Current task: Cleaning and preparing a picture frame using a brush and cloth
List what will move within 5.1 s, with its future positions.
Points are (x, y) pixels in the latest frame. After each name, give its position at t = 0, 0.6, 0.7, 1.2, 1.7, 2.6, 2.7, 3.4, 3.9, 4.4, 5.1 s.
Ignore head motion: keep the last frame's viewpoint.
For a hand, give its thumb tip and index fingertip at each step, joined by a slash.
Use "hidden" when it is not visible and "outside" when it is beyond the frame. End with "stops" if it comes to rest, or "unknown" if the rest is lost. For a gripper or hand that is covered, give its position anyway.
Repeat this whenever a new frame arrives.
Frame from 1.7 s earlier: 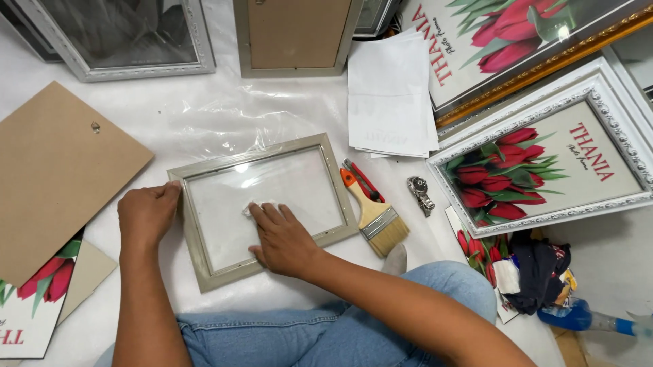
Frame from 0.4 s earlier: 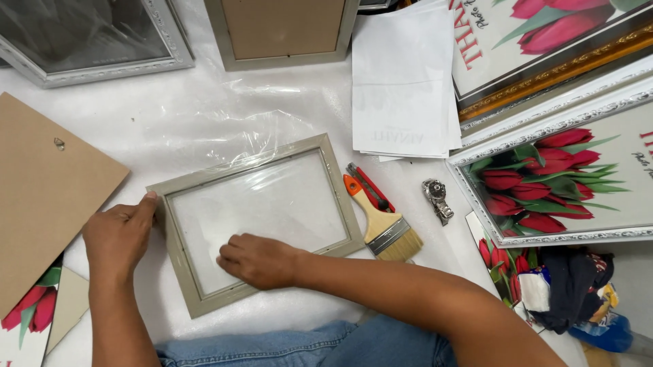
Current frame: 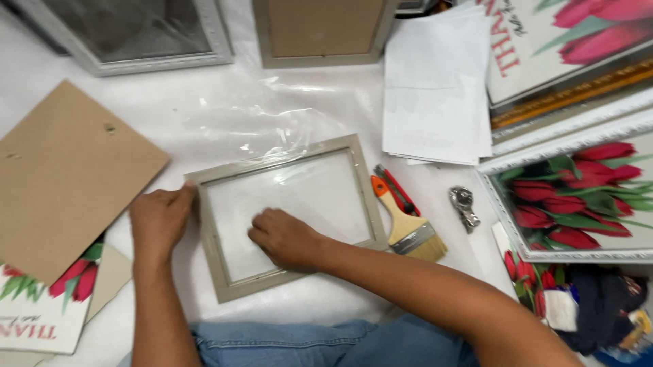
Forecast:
small crumpled white cloth: hidden (257, 192) (253, 194) (231, 206) (246, 264) (295, 233) (298, 230) (317, 213) (331, 201) hidden hidden
left hand: (192, 187)/(190, 212) (208, 209)/(194, 203) (207, 208)/(193, 200) (201, 206)/(192, 192) (199, 206)/(193, 187) (204, 207)/(195, 188) (205, 208)/(195, 189) (206, 208)/(195, 191) (205, 206)/(197, 189) (202, 207)/(192, 190) (201, 203)/(192, 191)
right hand: (253, 238)/(255, 236) (259, 192)/(261, 193) (308, 176)/(309, 178) (234, 211)/(233, 210) (256, 269)/(255, 269) (297, 238)/(300, 236) (253, 254)/(253, 251) (292, 225)/(296, 224) (335, 199)/(337, 195) (222, 231)/(222, 229) (269, 189)/(269, 187)

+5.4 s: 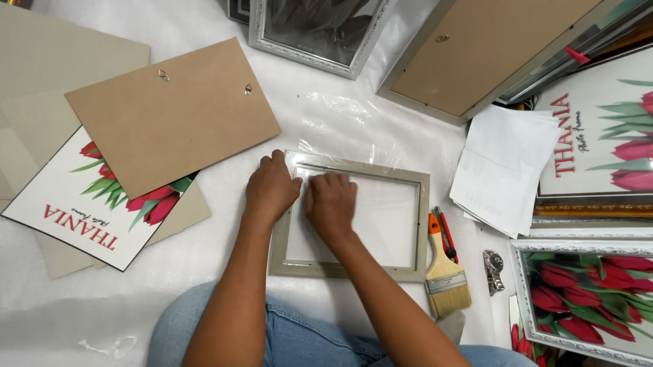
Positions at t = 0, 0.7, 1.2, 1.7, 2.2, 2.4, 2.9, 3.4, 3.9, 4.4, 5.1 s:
small crumpled white cloth: hidden hidden hidden hidden (393, 245) (396, 232) (403, 201) (394, 194) (385, 186) (392, 203) (406, 234)
left hand: (295, 181)/(280, 164) (286, 183)/(282, 164) (288, 183)/(282, 163) (288, 185)/(282, 164) (286, 186)/(280, 166) (285, 185)/(279, 165) (287, 184)/(280, 166) (289, 181)/(279, 166) (291, 177)/(281, 163) (291, 178)/(282, 162) (395, 236)/(400, 207)
right hand: (310, 189)/(311, 183) (314, 181)/(312, 180) (340, 250)/(339, 249) (301, 246)/(301, 245) (397, 244)/(399, 244) (318, 232)/(318, 230) (409, 201)/(411, 199) (312, 191)/(312, 191) (380, 192)/(380, 191) (306, 228)/(307, 226) (410, 227)/(409, 219)

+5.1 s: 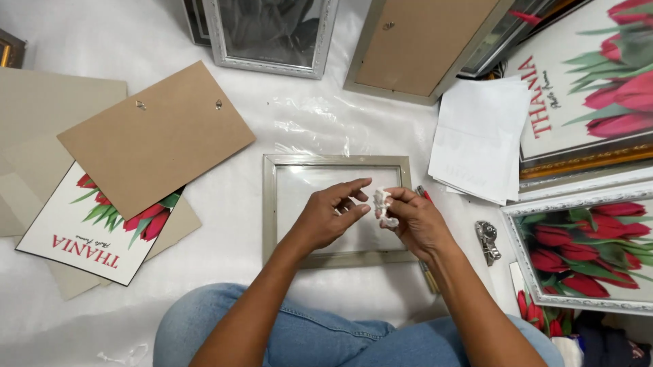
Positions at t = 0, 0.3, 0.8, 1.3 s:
small crumpled white cloth: (384, 208) (371, 216) (389, 204) hidden
left hand: (366, 209)/(368, 182) (371, 219)/(372, 191) (284, 213)/(282, 202) (365, 225)/(365, 231)
right hand: (385, 200)/(384, 193) (372, 206)/(372, 202) (378, 203)/(377, 204) (374, 202)/(378, 209)

